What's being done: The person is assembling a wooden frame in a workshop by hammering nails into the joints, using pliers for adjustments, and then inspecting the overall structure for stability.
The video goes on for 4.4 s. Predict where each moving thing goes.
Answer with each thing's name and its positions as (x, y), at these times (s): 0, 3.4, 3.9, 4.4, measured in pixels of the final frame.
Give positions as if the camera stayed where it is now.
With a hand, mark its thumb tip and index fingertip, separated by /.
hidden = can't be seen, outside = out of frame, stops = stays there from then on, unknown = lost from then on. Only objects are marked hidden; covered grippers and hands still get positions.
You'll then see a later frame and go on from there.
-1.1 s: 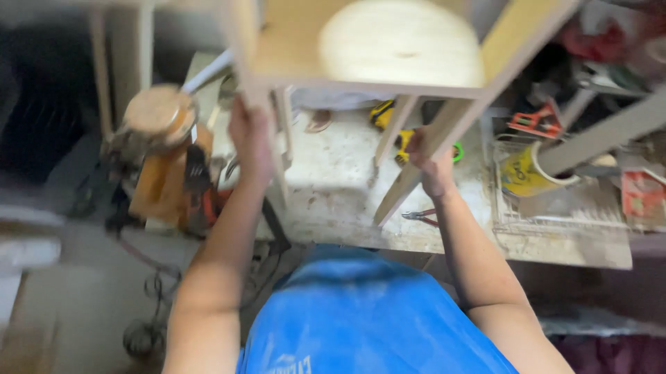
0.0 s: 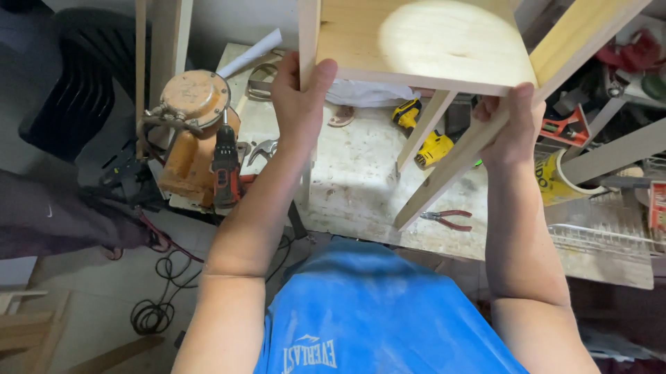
tall wooden frame with shelf: (416, 68) (413, 144) (417, 139) (434, 128)
left hand: (332, 64)/(322, 66) (329, 219)/(316, 190) (330, 217)/(319, 189) (327, 215)/(322, 189)

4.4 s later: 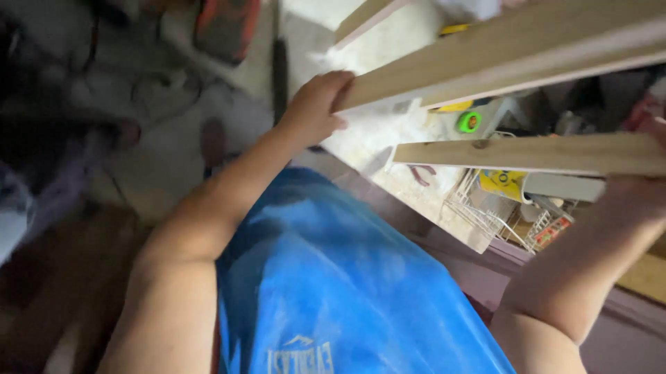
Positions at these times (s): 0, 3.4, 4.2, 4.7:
tall wooden frame with shelf: (499, 83) outside stops
left hand: (343, 125)/(355, 88) outside outside outside
right hand: (646, 120)/(647, 121) (440, 189)/(439, 190) (434, 181)/(430, 185) (435, 184)/(430, 186)

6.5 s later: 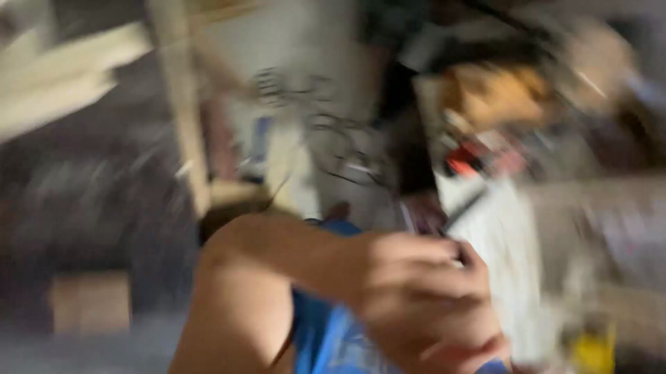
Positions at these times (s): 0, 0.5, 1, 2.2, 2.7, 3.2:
small wooden board with drawn outlines: (92, 302) (92, 302) (92, 302) (88, 299) (266, 178) (483, 272)
left hand: (451, 334)/(463, 325) (383, 257)/(378, 242) (373, 239)/(364, 233) (132, 270)/(114, 320) (279, 226)/(260, 186) (392, 261)/(428, 221)
right hand: (428, 248)/(431, 245) (465, 215)/(500, 178) (482, 222)/(481, 207) (353, 192)/(355, 195) (303, 225)/(312, 187) (449, 272)/(454, 259)

